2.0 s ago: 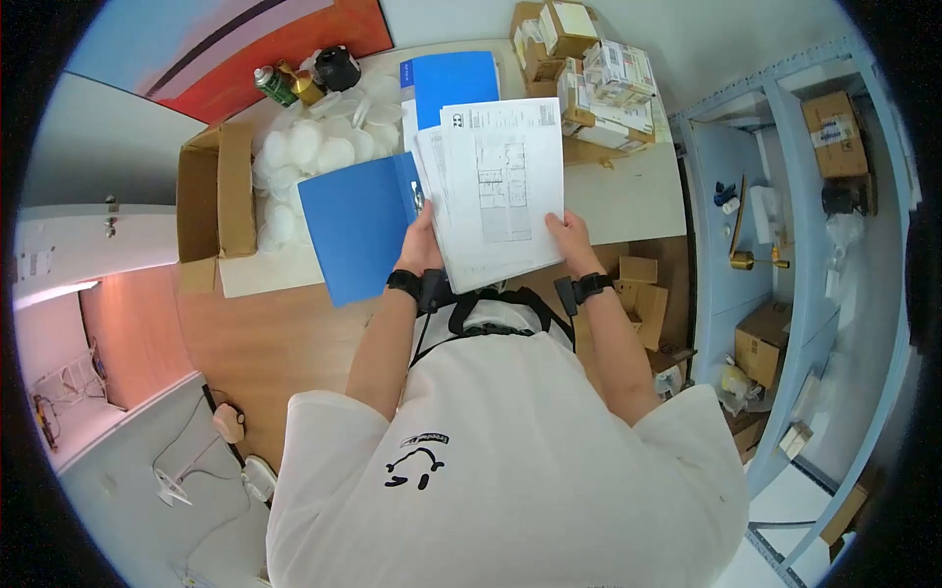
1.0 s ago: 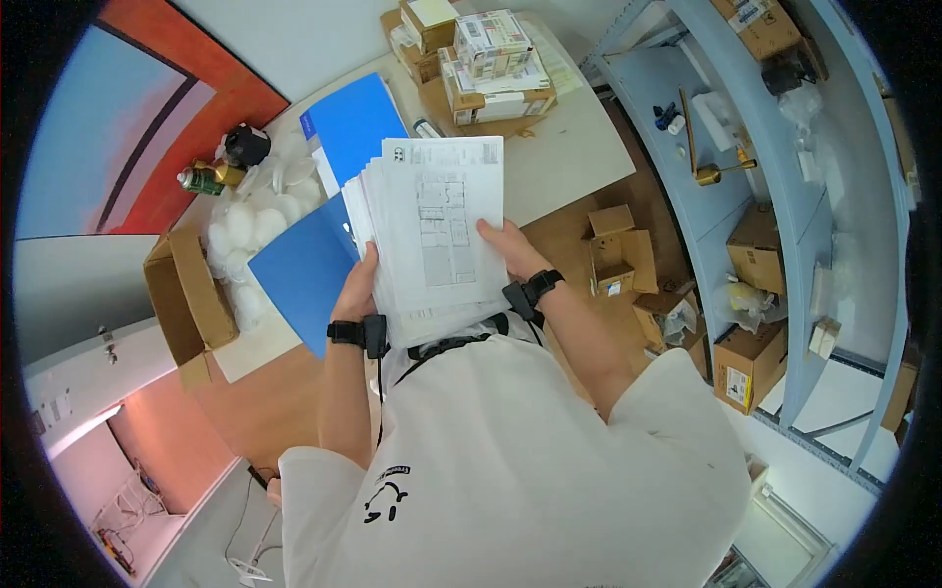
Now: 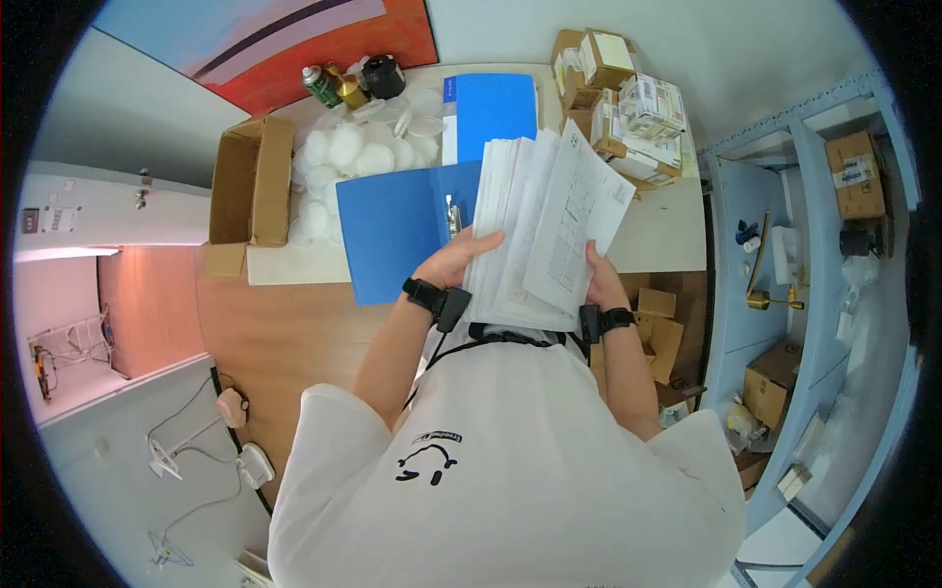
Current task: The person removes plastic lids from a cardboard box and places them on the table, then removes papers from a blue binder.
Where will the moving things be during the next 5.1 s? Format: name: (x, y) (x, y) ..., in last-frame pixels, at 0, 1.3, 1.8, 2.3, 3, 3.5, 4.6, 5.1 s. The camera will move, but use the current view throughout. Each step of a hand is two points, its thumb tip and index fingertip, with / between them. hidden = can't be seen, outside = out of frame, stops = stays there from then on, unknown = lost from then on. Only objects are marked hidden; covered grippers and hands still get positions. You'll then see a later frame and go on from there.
stack of white printed papers: (542, 228) (534, 232) (483, 244) (503, 215) (490, 219) (494, 218) (499, 113) (497, 126)
left hand: (500, 230)/(513, 223) (482, 233)/(494, 234) (463, 260)/(456, 250) (438, 231)/(446, 232) (425, 221)/(429, 220) (452, 234)/(447, 227) (447, 134)/(451, 134) (448, 125)/(445, 133)
right hand: (592, 240)/(572, 237) (581, 243)/(570, 237) (539, 231)/(537, 225) (578, 212)/(577, 211) (554, 236)/(575, 224) (527, 245)/(552, 233) (565, 78)/(564, 79) (543, 139)/(566, 121)

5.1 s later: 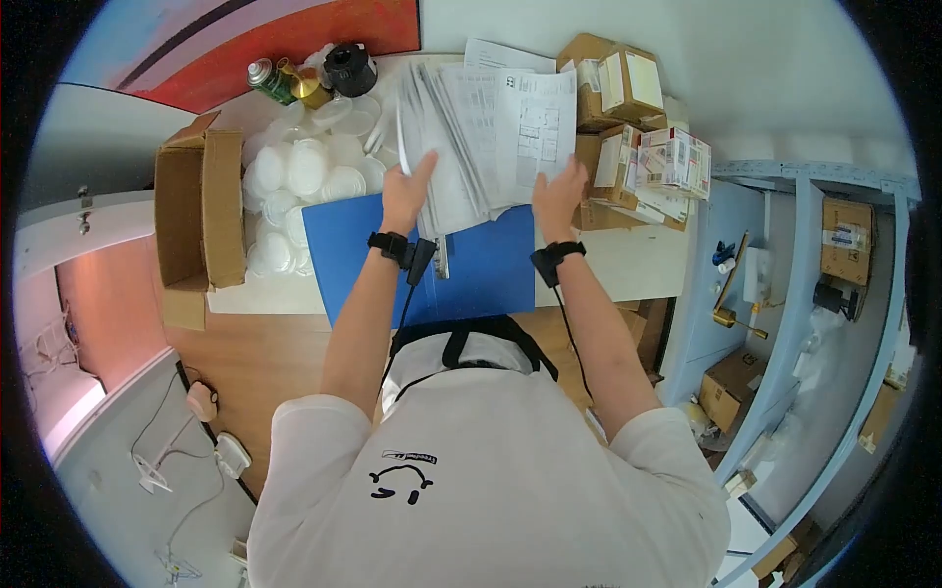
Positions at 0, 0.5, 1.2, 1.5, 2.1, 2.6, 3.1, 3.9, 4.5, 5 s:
stack of white printed papers: (486, 138) (463, 149) (486, 131) (470, 134) (456, 147) stops
blue binder with metal clip: (445, 272) (445, 272) (445, 272) (445, 272) (445, 272) (445, 272) (445, 272) (445, 272) (426, 275) (481, 289)
left hand: (438, 162)/(431, 165) (409, 232)/(409, 228) (436, 192)/(429, 186) (419, 195)/(408, 193) (436, 258)/(424, 274) (458, 275)/(452, 279) (417, 334)/(414, 332) (332, 309)/(314, 307) (356, 314)/(351, 302) (453, 351)/(443, 324)
right hand: (545, 174)/(574, 156) (515, 266)/(525, 253) (519, 178)/(509, 191) (548, 120)/(521, 137) (578, 230)/(567, 231) (583, 200)/(575, 200) (613, 236)/(611, 237) (622, 299)/(620, 299) (530, 299)/(533, 297) (535, 310)/(535, 306)

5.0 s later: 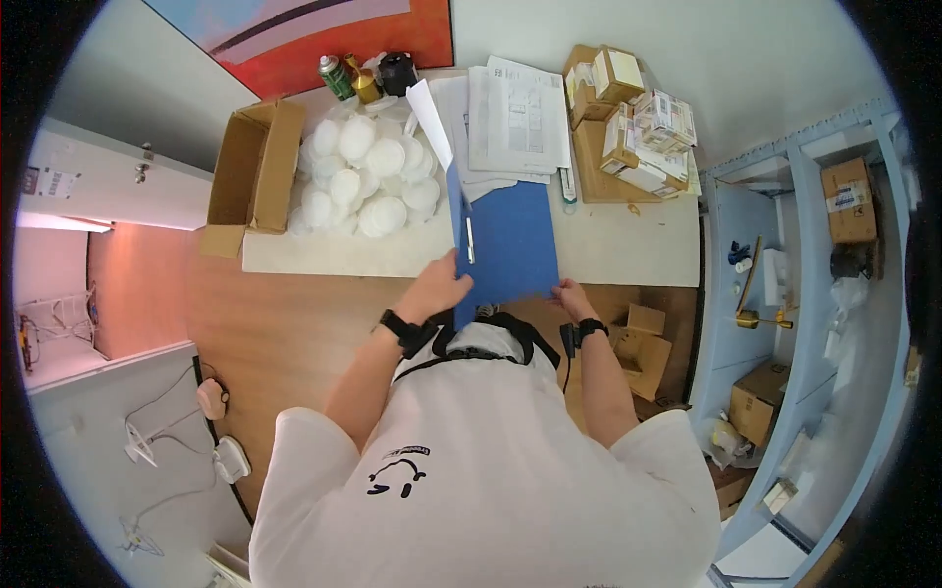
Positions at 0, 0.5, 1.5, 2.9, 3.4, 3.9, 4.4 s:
stack of white printed papers: (497, 125) (497, 125) (435, 139) (468, 118) (475, 122) (463, 120) (464, 120)
blue binder with metal clip: (497, 243) (538, 255) (512, 129) (523, 89) (513, 93) (520, 98) (534, 92)
left hand: (466, 275)/(459, 256) (549, 332)/(537, 318) (429, 190)/(403, 186) (450, 149)/(449, 137) (501, 138)/(493, 125) (402, 109)/(437, 111) (403, 104)/(431, 105)
right hand: (552, 286)/(552, 284) (568, 314)/(568, 299) (537, 244)/(533, 244) (520, 141)/(528, 120) (510, 160)/(518, 131) (526, 156)/(536, 142) (567, 140)/(570, 139)

